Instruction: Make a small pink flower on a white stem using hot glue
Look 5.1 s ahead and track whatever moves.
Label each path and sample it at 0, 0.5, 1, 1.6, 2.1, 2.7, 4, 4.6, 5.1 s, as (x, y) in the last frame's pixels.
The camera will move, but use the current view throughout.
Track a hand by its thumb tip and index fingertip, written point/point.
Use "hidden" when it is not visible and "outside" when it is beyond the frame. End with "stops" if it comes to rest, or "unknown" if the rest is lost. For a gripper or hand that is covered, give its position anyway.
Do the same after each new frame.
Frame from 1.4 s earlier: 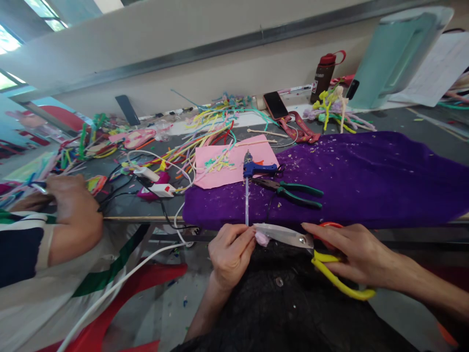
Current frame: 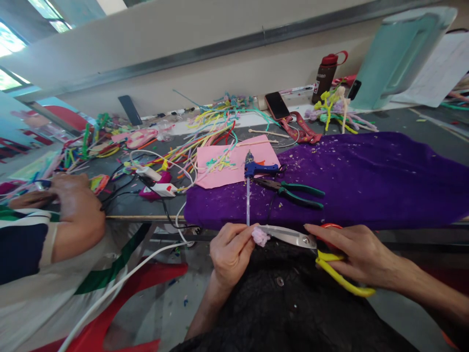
red and yellow handled scissors: (312, 244) (357, 216) (326, 167) (317, 167) stops
small pink flower on a white stem: (260, 236) (235, 220) (245, 214) (271, 200) (285, 207) (288, 209) (252, 203) (254, 211) (262, 205)
left hand: (252, 237)/(258, 228) (240, 228)/(245, 227) (253, 222)/(255, 220) (275, 210)/(282, 216) (287, 216)/(291, 226) (282, 216)/(284, 225) (262, 211)/(263, 206) (262, 216)/(262, 216) (266, 215)/(271, 212)
right hand: (325, 258)/(309, 228) (363, 228)/(352, 198) (338, 176)/(331, 158) (310, 196)/(296, 175) (287, 221)/(270, 203) (288, 225)/(274, 209) (268, 220)/(272, 223) (264, 224)/(270, 228) (269, 216)/(270, 228)

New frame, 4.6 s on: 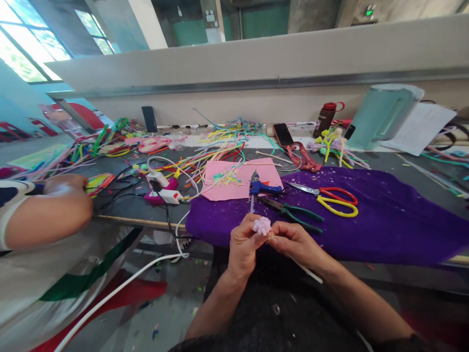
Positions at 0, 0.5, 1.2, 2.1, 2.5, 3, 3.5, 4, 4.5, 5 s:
small pink flower on a white stem: (262, 227) (269, 222) (267, 229) (269, 232) (269, 233) (265, 230) (261, 240) (257, 240) (262, 243) (254, 224)
left hand: (269, 232)/(269, 232) (273, 232)/(277, 230) (274, 236)/(274, 239) (274, 240)/(278, 245) (274, 242)/(276, 246) (272, 238)/(275, 242) (273, 247)/(267, 248) (272, 247)/(270, 246) (276, 250)/(263, 250) (270, 235)/(269, 227)
right hand: (270, 240)/(274, 246) (275, 234)/(274, 246) (273, 244)/(270, 258) (277, 247)/(272, 262) (274, 249)/(270, 265) (275, 242)/(273, 253) (271, 251)/(271, 262) (272, 250)/(270, 261) (270, 251)/(272, 263) (273, 235)/(272, 248)

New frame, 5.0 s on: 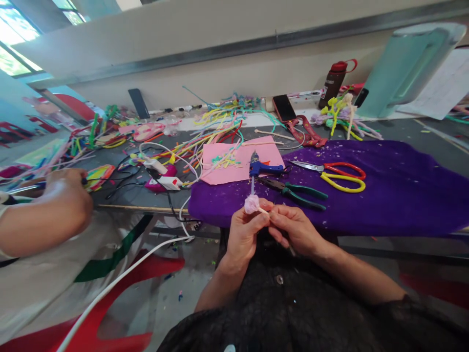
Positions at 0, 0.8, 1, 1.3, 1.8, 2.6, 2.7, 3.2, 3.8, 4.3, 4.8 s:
small pink flower on a white stem: (252, 204) (253, 200) (252, 202) (251, 199) (210, 179) (261, 188) (262, 189) (269, 217) (270, 218) (271, 211) (239, 198)
left hand: (268, 215)/(268, 207) (259, 209)/(260, 206) (258, 211)/(259, 211) (259, 211)/(259, 206) (216, 185)/(218, 188) (269, 207)/(270, 198) (268, 207)/(266, 194) (273, 233)/(268, 203) (276, 230)/(273, 205) (278, 221)/(272, 197) (253, 202)/(239, 184)
right hand: (272, 215)/(271, 227) (265, 213)/(261, 225) (263, 216)/(260, 229) (260, 214)/(261, 226) (294, 227)/(298, 240) (271, 208)/(273, 220) (272, 210)/(272, 221) (278, 227)/(275, 235) (278, 228)/(276, 236) (278, 224)/(279, 231) (285, 237)/(281, 242)

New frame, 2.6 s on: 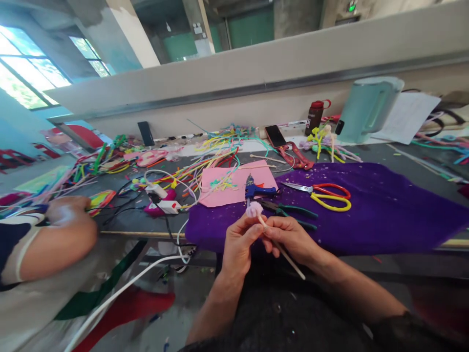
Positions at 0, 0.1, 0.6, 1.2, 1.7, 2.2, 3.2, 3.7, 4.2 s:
small pink flower on a white stem: (254, 210) (255, 211) (261, 238) (263, 238) (264, 231) (235, 221) (313, 176) (317, 167) (320, 158)
left hand: (263, 228)/(264, 220) (262, 228)/(260, 216) (266, 253)/(261, 224) (270, 251)/(266, 226) (271, 242)/(265, 218) (248, 223)/(236, 207) (276, 244)/(278, 234) (278, 249)/(285, 242) (283, 252)/(289, 247)
right hand: (265, 229)/(267, 241) (265, 231)/(267, 242) (272, 248)/(270, 256) (272, 248)/(272, 257) (272, 245)/(273, 252) (280, 258)/(276, 264) (329, 193)/(327, 198) (327, 158)/(328, 152) unknown

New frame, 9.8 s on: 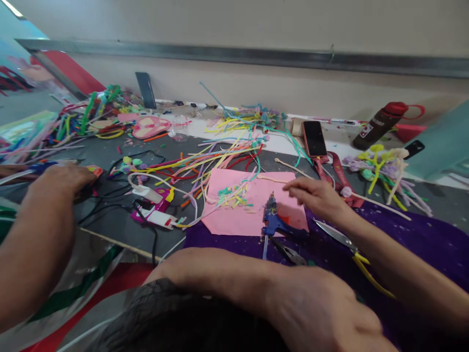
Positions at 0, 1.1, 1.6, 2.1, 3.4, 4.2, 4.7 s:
cream pipe cleaner with coiled tip: (276, 180) (266, 186) (265, 203) (271, 212) (278, 220) (259, 206) (255, 204)
blue hot glue gun: (275, 222) (275, 222) (275, 222) (275, 222) (275, 222) (275, 218) (296, 195)
left hand: outside (263, 181)/(265, 182) (265, 185)/(268, 188) (280, 197)/(280, 201) (291, 210)/(287, 216) (266, 183)/(267, 187) (260, 179)/(261, 183)
right hand: (289, 195)/(283, 197) (268, 193)/(270, 198) (279, 203)/(277, 203) (289, 196)/(288, 199) (294, 188)/(294, 190) (283, 233)/(286, 220) (296, 209)/(293, 204)

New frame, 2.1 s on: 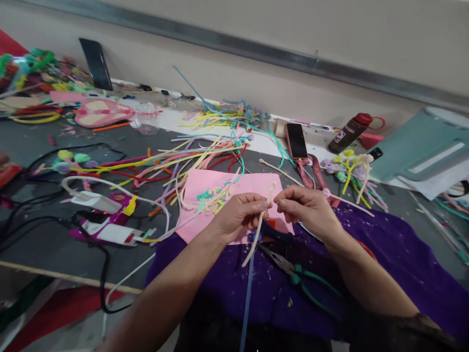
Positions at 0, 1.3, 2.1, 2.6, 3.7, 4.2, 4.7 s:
cream pipe cleaner with coiled tip: (261, 221) (268, 228) (247, 214) (242, 212) (252, 223) stops
blue hot glue gun: (264, 231) (264, 231) (262, 224) (284, 199) (308, 200) (306, 200) (304, 200)
left hand: (270, 204)/(270, 207) (281, 217)/(276, 224) (255, 188)/(255, 192) (248, 184)/(249, 188) (255, 189)/(254, 195) (256, 190)/(257, 199) (256, 191)/(257, 198)
right hand: (279, 202)/(278, 205) (284, 194)/(284, 196) (271, 241)/(273, 225) (285, 215)/(281, 209) (307, 223)/(289, 223) unknown

